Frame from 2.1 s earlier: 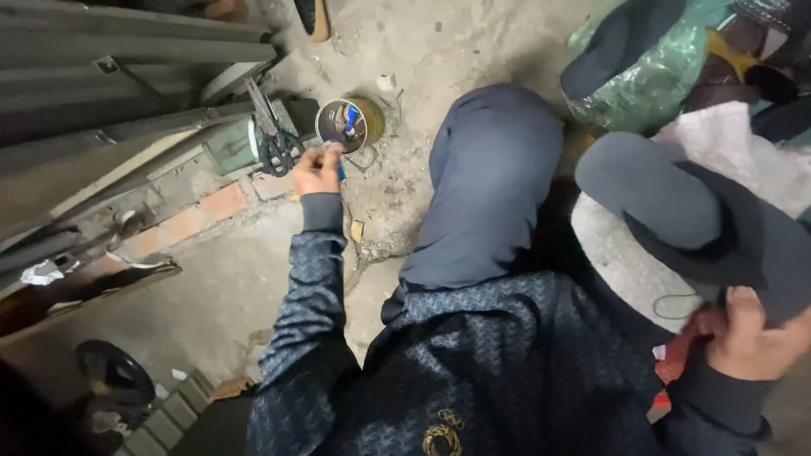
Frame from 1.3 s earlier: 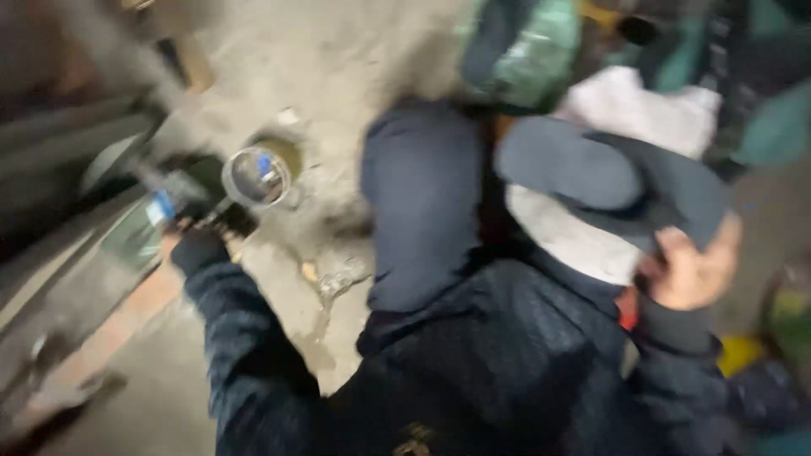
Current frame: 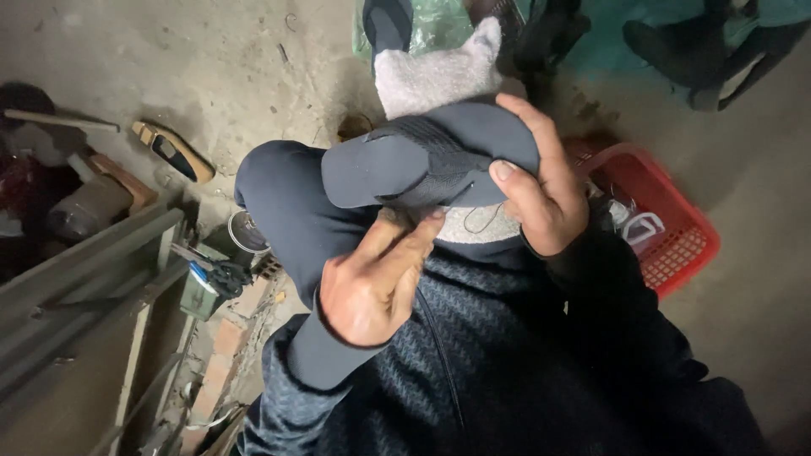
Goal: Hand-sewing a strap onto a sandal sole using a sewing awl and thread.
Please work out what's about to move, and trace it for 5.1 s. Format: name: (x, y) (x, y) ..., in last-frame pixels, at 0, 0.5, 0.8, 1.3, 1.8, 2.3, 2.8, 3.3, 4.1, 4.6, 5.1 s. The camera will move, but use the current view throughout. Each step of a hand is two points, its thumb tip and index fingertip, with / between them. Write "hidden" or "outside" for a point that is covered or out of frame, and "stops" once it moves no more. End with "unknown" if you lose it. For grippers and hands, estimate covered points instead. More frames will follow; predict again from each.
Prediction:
dark grey flip-flop sandal: (431, 157) (431, 158) (422, 165) (415, 189) (427, 185) (433, 156) (435, 164) (429, 161) (438, 154) (424, 163) (430, 167)
wooden-handled sewing awl: (412, 220) (415, 216) (399, 222) (384, 235) hidden hidden hidden hidden hidden hidden hidden
left hand: (420, 250)/(441, 227) (424, 235)/(447, 212) (402, 243)/(434, 220) (377, 256)/(408, 227) (398, 250)/(425, 214) (398, 236)/(424, 202) (408, 243)/(423, 200) (387, 236)/(425, 204) (415, 231)/(427, 191) (378, 241)/(397, 211) (397, 222)/(416, 207)
right hand: (500, 168)/(499, 104) (496, 167)/(498, 100) (471, 191)/(471, 120) (429, 232)/(447, 219) (440, 227)/(479, 217) (454, 203)/(491, 204) (449, 208)/(481, 208) (445, 205)/(474, 204) (457, 202)/(481, 196) (443, 211)/(484, 215) (447, 210)/(479, 211)

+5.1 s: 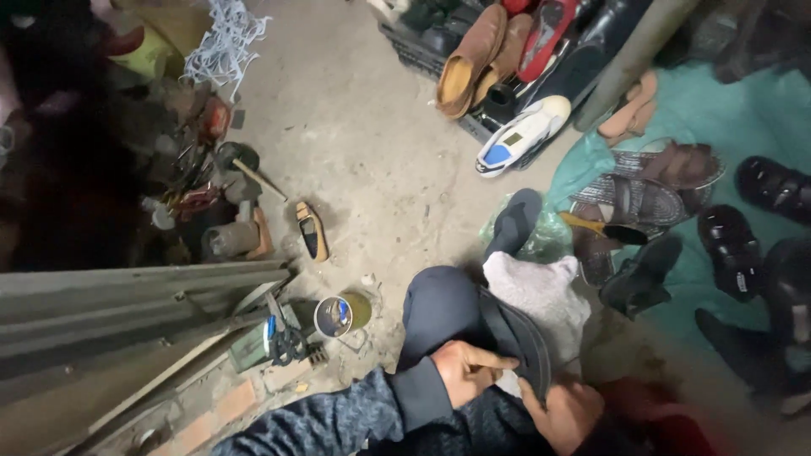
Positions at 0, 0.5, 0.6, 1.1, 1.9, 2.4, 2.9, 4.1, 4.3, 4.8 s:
dark grey flip-flop sandal: (518, 339) (515, 337) (517, 339) (493, 343) (427, 323) (453, 318) (475, 339) (490, 330) (492, 333) (494, 325)
wooden-handled sewing awl: hidden hidden hidden (471, 362) hidden hidden hidden (484, 350) (486, 354) (477, 344)
black sewing thread: hidden hidden hidden hidden hidden (559, 385) (543, 349) (524, 348) (519, 373) (515, 382)
left hand: (496, 367)/(515, 363) (501, 383)/(516, 368) (502, 375)/(520, 359) (474, 365)/(486, 349) (477, 374)/(494, 372) (493, 368)/(509, 352) (479, 367)/(477, 358) (482, 346)/(476, 340) (485, 356)/(485, 342) (484, 354)/(476, 340)
right hand: (521, 382)/(547, 398) (519, 382)/(546, 403) (518, 381)/(542, 395) (502, 407)/(514, 384) (736, 367)/(754, 347) (582, 413)/(570, 402) (552, 371)/(543, 355) (525, 358)/(518, 325) (533, 369)/(518, 324) (534, 375)/(492, 351)

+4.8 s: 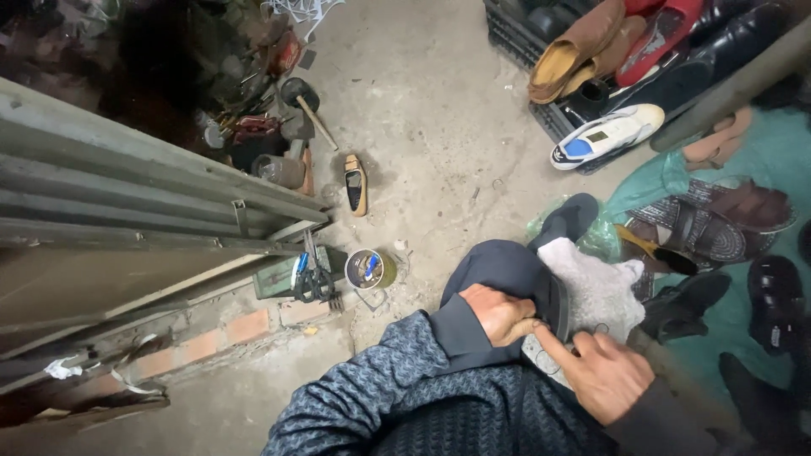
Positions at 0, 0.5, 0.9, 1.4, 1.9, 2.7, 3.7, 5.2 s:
dark grey flip-flop sandal: (553, 304) (548, 301) (548, 305) (560, 311) (553, 307) (568, 300) (578, 301) (559, 304)
wooden-handled sewing awl: (530, 318) (501, 315) (391, 301) (439, 310) (501, 322) (530, 329) (530, 324) (477, 333)
black sewing thread: (553, 365) (592, 325) (596, 344) (601, 366) hidden hidden hidden (597, 351)
left hand: (538, 327)/(527, 315) (517, 330)/(483, 323) (413, 310)/(391, 312) (494, 306)/(481, 325) (517, 316)/(520, 306) (546, 329)/(539, 321) (545, 330)/(550, 325) (511, 332)/(508, 331)
right hand: (572, 364)/(537, 330) (550, 349)/(532, 320) (562, 357)/(554, 303) (758, 449)/outside (539, 351)/(584, 309) (584, 326)/(575, 307) (602, 327)/(587, 346) outside

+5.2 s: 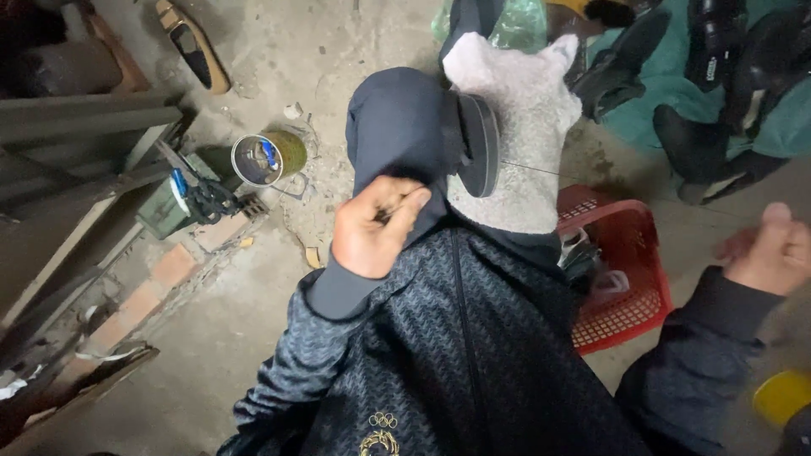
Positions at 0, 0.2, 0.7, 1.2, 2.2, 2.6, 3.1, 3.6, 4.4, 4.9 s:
dark grey flip-flop sandal: (474, 142) (474, 142) (474, 142) (474, 142) (495, 133) (500, 126) (520, 120) (517, 118) (506, 120) (502, 130)
wooden-handled sewing awl: (384, 215) (354, 229) (388, 216) (386, 230) (385, 208) (446, 164) (480, 126) (484, 128) (517, 158) (485, 176)
black sewing thread: (532, 168) (535, 167) (530, 170) (507, 168) (439, 184) hidden hidden hidden (572, 207) (572, 207)
left hand: (423, 199)/(421, 197) (392, 206)/(389, 208) (428, 198)/(421, 200) (424, 209)/(422, 209) (409, 193)/(408, 187) (439, 178)/(451, 149) (507, 138)/(500, 87) (510, 134)/(503, 87) (516, 171)/(535, 158) (461, 189)/(501, 161)
right hand: (780, 210)/(745, 246) (749, 200)/(725, 232) (759, 223)/(739, 242) (498, 169)/(509, 147) (552, 157)/(545, 190) (579, 144)/(561, 193) (579, 145)/(574, 188) (552, 142)/(562, 183) (565, 131)/(568, 187) (513, 183)/(539, 194)

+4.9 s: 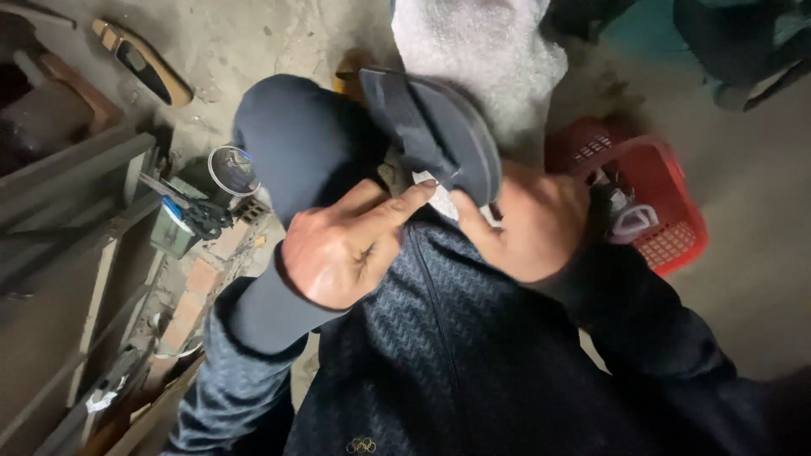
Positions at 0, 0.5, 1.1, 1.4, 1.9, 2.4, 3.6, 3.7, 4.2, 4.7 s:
dark grey flip-flop sandal: (433, 133) (422, 134) (374, 155) (374, 149) (379, 156) (374, 161) (391, 154) (391, 155) (429, 151) (446, 161)
wooden-handled sewing awl: (412, 203) (417, 193) (348, 197) (335, 205) (361, 198) (343, 210) (318, 216) (303, 231) (379, 232) (401, 237)
black sewing thread: (531, 206) (531, 206) (531, 206) (491, 193) (418, 168) (409, 191) (416, 141) (421, 141) (502, 92) (518, 106)
left hand: (389, 223)/(427, 182) (411, 221)/(435, 181) (347, 202)/(357, 189) (352, 199)/(358, 197) (370, 199)/(362, 206) (370, 202)/(333, 216) (315, 209)/(329, 235) (338, 217)/(317, 238) (407, 212)/(403, 183) (427, 205)/(419, 187)
right hand: (455, 195)/(491, 196) (444, 198)/(479, 200) (546, 111)/(556, 134) (427, 185)/(433, 161) (433, 188)/(414, 176) (409, 196)/(395, 159) (414, 218)/(388, 141) (404, 197)/(383, 139) (444, 211)/(470, 98) (456, 223)/(488, 101)

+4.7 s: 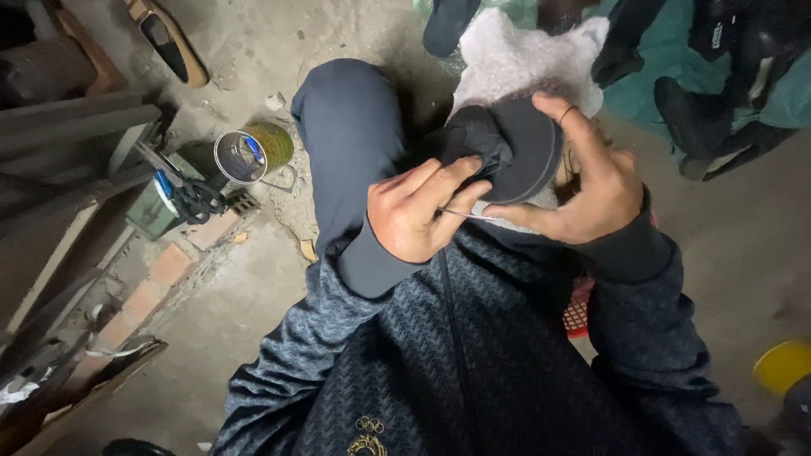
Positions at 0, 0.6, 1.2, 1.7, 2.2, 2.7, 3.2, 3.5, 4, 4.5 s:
dark grey flip-flop sandal: (501, 149) (492, 154) (481, 157) (497, 155) (496, 156) (500, 156) (499, 157) (501, 161) (495, 158) (489, 156)
wooden-handled sewing awl: (450, 212) (447, 213) (444, 207) (453, 211) (457, 217) (476, 223) (482, 228) (495, 233) (505, 223) (491, 241)
black sewing thread: (566, 114) (560, 134) (540, 154) (494, 211) (579, 197) (571, 214) (562, 235) (578, 197) (521, 215) (574, 192)
left hand: (480, 185)/(475, 167) (461, 185)/(434, 202) (455, 201)/(458, 204) (481, 229)/(480, 230) (487, 229)/(485, 231) (496, 234)/(498, 240) (509, 236)/(512, 237) (518, 239)/(519, 240) (531, 230)/(528, 227) (522, 240)/(522, 240)
right hand: (491, 214)/(544, 103) (479, 215)/(538, 117) (484, 208)/(520, 130) (572, 190)/(602, 187) (634, 152)/(655, 176) (780, 145)/(747, 136) (554, 207)/(573, 178) (558, 216)/(572, 204) (561, 197)/(593, 220) (561, 195)/(561, 182)

